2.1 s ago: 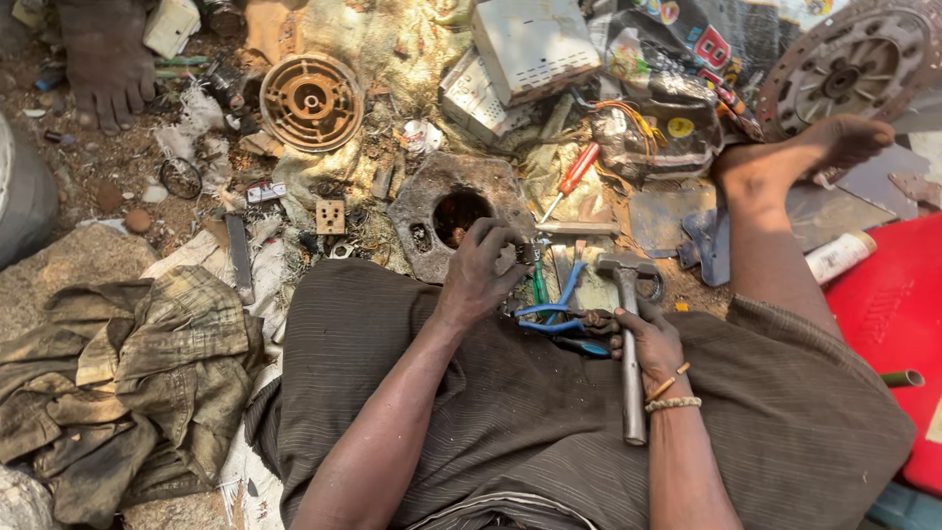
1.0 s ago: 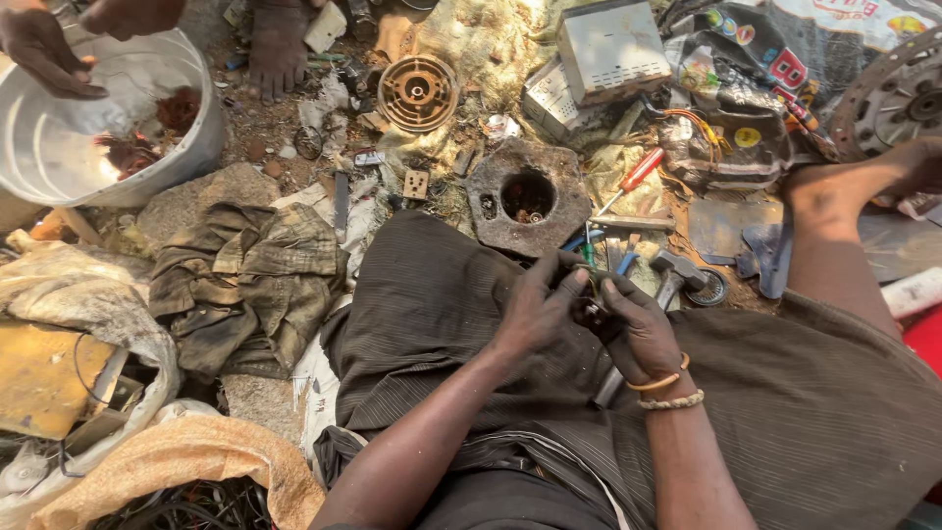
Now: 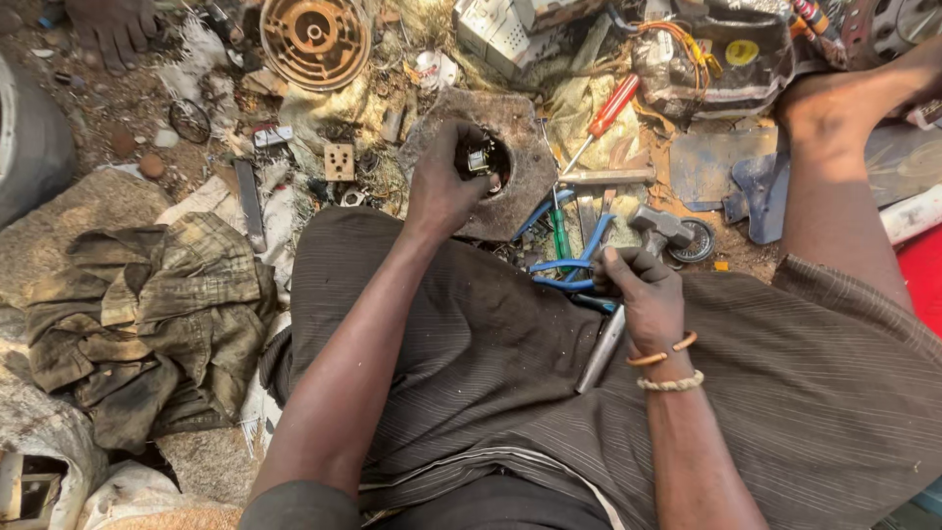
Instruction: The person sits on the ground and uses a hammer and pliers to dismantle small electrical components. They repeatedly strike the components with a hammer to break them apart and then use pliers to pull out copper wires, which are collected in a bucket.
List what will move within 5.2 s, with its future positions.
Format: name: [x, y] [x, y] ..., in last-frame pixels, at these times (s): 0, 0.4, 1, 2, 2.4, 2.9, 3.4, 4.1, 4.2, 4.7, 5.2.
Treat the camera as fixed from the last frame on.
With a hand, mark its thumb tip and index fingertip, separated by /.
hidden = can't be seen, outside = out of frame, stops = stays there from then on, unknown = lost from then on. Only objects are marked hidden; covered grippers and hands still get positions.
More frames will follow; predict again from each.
metal-handled hammer: [624, 306] [624, 306] [628, 271] [597, 214] [592, 208] [591, 211] [625, 283] [609, 266] [605, 267] [598, 245] [592, 226]
small electrical component with copper coil: [480, 158] [478, 155] [506, 167] [526, 180] [524, 175] [528, 176] [523, 175] [539, 193] [527, 192] [526, 187] [531, 185]
left hand: [491, 177]/[475, 138] [504, 177]/[478, 139] [522, 188]/[511, 148] [534, 197]/[522, 155] [532, 196]/[519, 156] [531, 196]/[519, 157] [539, 186]/[521, 152] [540, 212]/[539, 183] [539, 215]/[540, 172] [527, 210]/[523, 151] [535, 213]/[525, 169]
right hand: [598, 255]/[589, 257] [377, 473]/[378, 440] [588, 274]/[618, 254] [573, 257]/[617, 208] [572, 252]/[609, 204] [569, 251]/[611, 203] [619, 261]/[634, 243] [599, 259]/[616, 234] [598, 261]/[616, 234] [577, 268]/[617, 227] [563, 258]/[607, 213]

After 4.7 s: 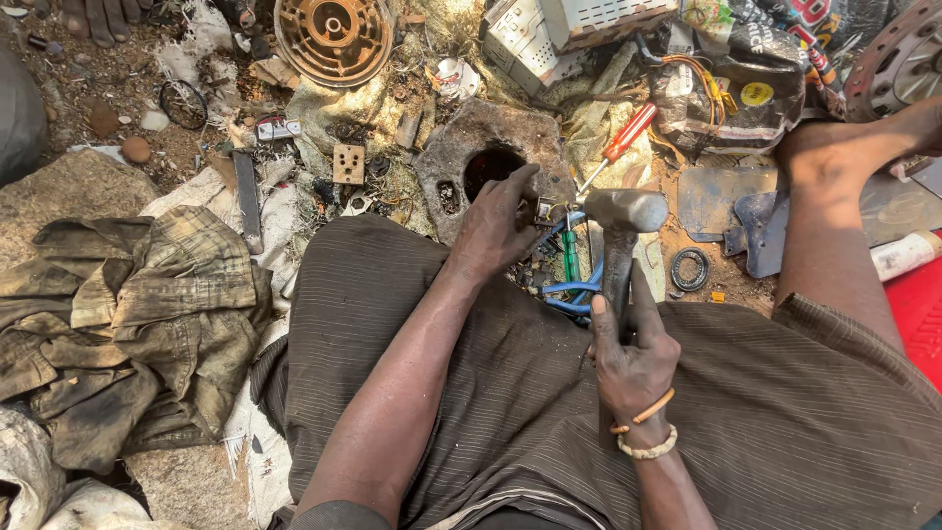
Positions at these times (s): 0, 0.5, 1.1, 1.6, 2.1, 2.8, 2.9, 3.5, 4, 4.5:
metal-handled hammer: [617, 280] [615, 262] [584, 257] [645, 315] [624, 365] stops
small electrical component with copper coil: [539, 211] [543, 208] [538, 210] [566, 234] [651, 323] [683, 351] [661, 345] [661, 363] [649, 363] [618, 297]
left hand: [537, 234]/[539, 174] [545, 237]/[539, 192] [539, 241]/[542, 194] [569, 262]/[576, 208] [646, 345]/[656, 298] [662, 373]/[676, 329] [647, 341]/[646, 303] [672, 394]/[661, 371] [657, 379]/[640, 370] [615, 328]/[613, 275]
right hand: [595, 302]/[636, 263] [584, 293]/[632, 251] [580, 287]/[618, 244] [646, 291]/[646, 285] [642, 337]/[663, 297] [683, 360]/[688, 316] [682, 366]/[682, 319] [644, 368]/[667, 333] [621, 369]/[653, 338] [620, 309]/[615, 274]

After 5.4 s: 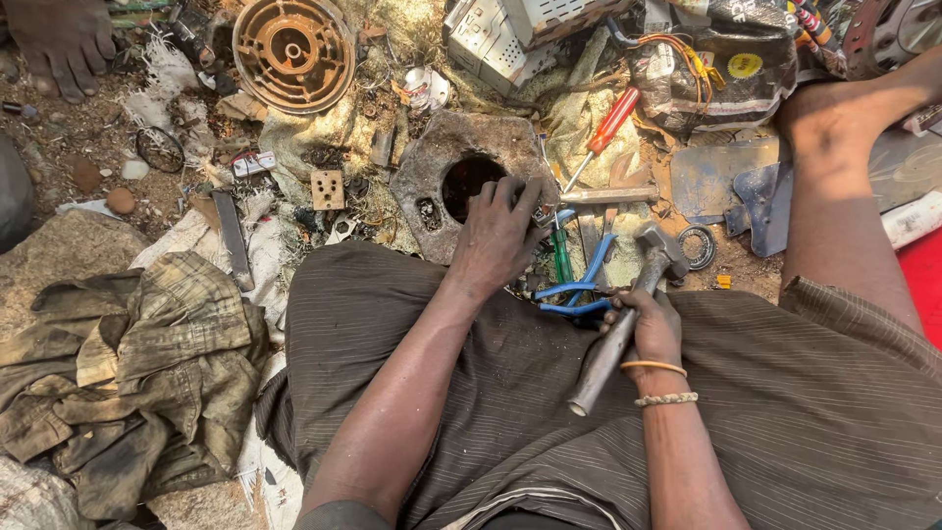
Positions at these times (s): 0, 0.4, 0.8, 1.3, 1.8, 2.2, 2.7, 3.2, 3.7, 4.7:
metal-handled hammer: [630, 312] [637, 315] [577, 264] [564, 262] [582, 268] [617, 281] [649, 354] [617, 379] stops
small electrical component with copper coil: [539, 221] [515, 224] [519, 223] [518, 220] [518, 227] [516, 218] [541, 282] [608, 342] [622, 369] [632, 350]
left hand: [542, 234]/[535, 180] [524, 248]/[508, 190] [526, 241]/[495, 168] [524, 238]/[494, 164] [524, 236]/[491, 165] [521, 240]/[501, 175] [574, 310]/[556, 261] [615, 368]/[607, 318] [609, 395]/[595, 353] outside
right hand: [625, 299]/[631, 287] [624, 303]/[652, 273] [563, 307]/[595, 250] [560, 304]/[589, 247] [566, 299]/[600, 248] [597, 306]/[631, 259] [638, 310]/[652, 290] [628, 347]/[620, 315] [642, 367]/[635, 333] [643, 369]/[655, 328]

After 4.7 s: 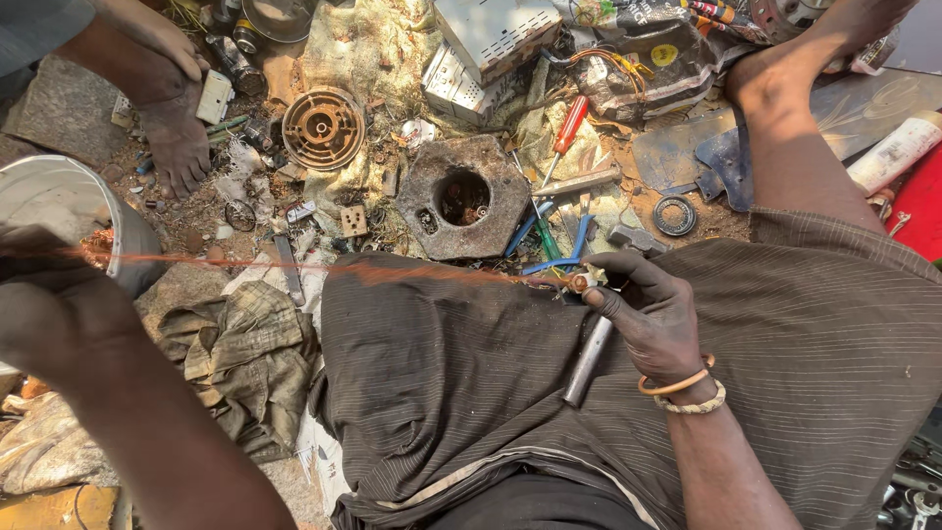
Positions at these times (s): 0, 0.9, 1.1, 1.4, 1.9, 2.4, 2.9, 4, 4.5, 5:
small electrical component with copper coil: [580, 281] [546, 294] [560, 284] [552, 295] [554, 287] [549, 284] [561, 271] [577, 271] [560, 280] [551, 290]
long copper wire strand: [339, 268] [508, 303] [445, 261] [302, 265] [513, 334] [504, 283] [464, 275] [409, 338] [318, 268] [318, 268]
left hand: [19, 255]/[14, 247] [505, 289]/[496, 280] [371, 249]/[375, 249] [7, 235]/[18, 229] [499, 300]/[499, 266] [506, 279]/[499, 275] [438, 265]/[446, 267] [415, 284]/[403, 276] [546, 286]/[533, 261] [533, 297]/[530, 280]
right hand: [592, 295]/[596, 258] [560, 310]/[560, 272] [575, 299]/[580, 261] [566, 307]/[571, 270] [565, 307]/[561, 265] [563, 299]/[566, 262] [561, 287]/[564, 254] [601, 278]/[597, 241] [558, 308]/[561, 258] [546, 315]/[548, 272]

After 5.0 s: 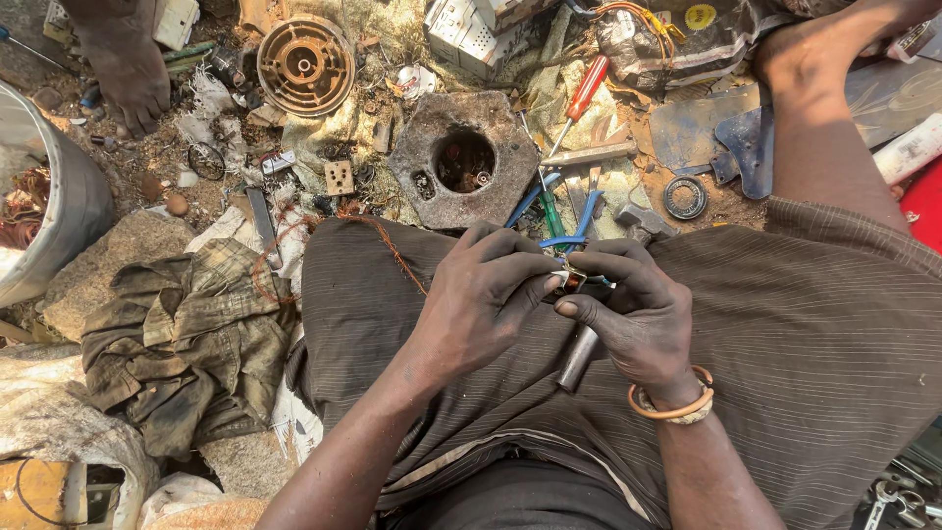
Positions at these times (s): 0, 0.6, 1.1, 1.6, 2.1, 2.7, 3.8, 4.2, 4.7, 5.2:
blue-handled pliers: [564, 244] [564, 244] [564, 244] [564, 244] [564, 244] [564, 244] [560, 266] [674, 230] [564, 388] [608, 417]
small electrical component with copper coil: [575, 281] [581, 276] [585, 275] [628, 246] [598, 260] [583, 239] [468, 237] [451, 249] [463, 287] [523, 358]
short copper wire strand: hidden hidden hidden hidden hidden hidden hidden hidden [482, 300] [548, 411]
left hand: [556, 288]/[553, 269] [553, 281]/[540, 240] [440, 212]/[434, 227] [145, 154]/[141, 173] [469, 307]/[454, 282] [574, 227]/[570, 216] [449, 220]/[477, 200] [426, 217]/[466, 206] [450, 240]/[487, 255] [525, 331]/[540, 332]
right hand: [567, 307]/[574, 261] [577, 299]/[589, 256] [583, 287]/[599, 249] [635, 265]/[646, 229] [623, 265]/[619, 226] [613, 253]/[591, 219] [555, 298]/[559, 247] [702, 250]/[730, 234] [613, 413]/[594, 382] [609, 456]/[593, 419]

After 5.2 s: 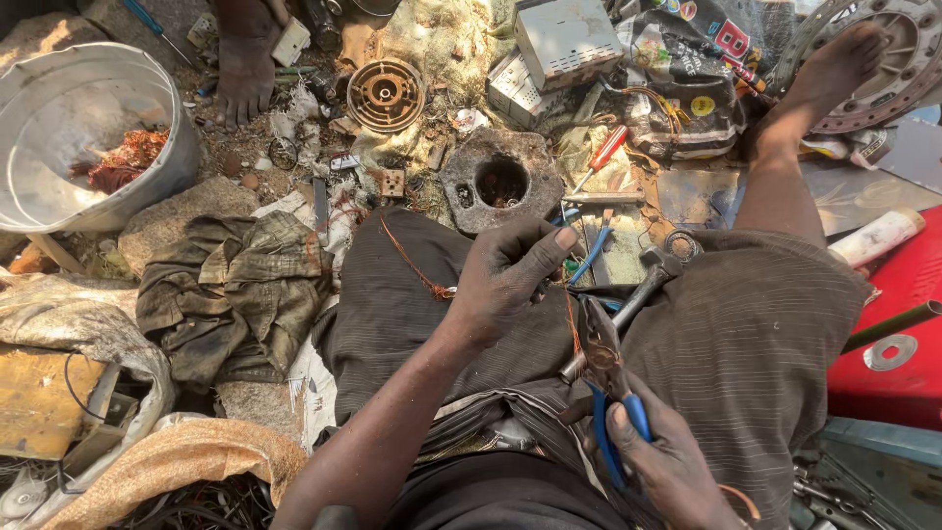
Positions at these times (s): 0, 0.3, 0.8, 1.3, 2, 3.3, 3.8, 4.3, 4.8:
blue-handled pliers: [609, 380] [602, 378] [603, 382] [595, 395] [600, 392] [591, 352] [584, 362] [578, 381] [582, 382]
small electrical component with copper coil: [556, 269] [580, 281] [582, 290] [587, 294] [525, 257] [569, 268] [577, 279] [577, 299] [576, 300]
short copper wire strand: [571, 317] [577, 328] [579, 337] [575, 353] [575, 328] hidden hidden hidden hidden
left hand: [565, 236]/[570, 258] [590, 257]/[592, 277] [596, 270]/[590, 272] [593, 271]/[582, 282] [537, 208]/[533, 243] [570, 234]/[558, 248] [579, 251]/[567, 262] [587, 269]/[570, 280] [582, 271]/[568, 279]
right hand: [609, 407]/[594, 387] [616, 397]/[594, 355] [623, 391]/[579, 368] [617, 401]/[554, 403] [612, 420]/[600, 382] [577, 379]/[589, 325] [572, 394]/[571, 353] [570, 405]/[568, 370] [579, 407]/[553, 387]

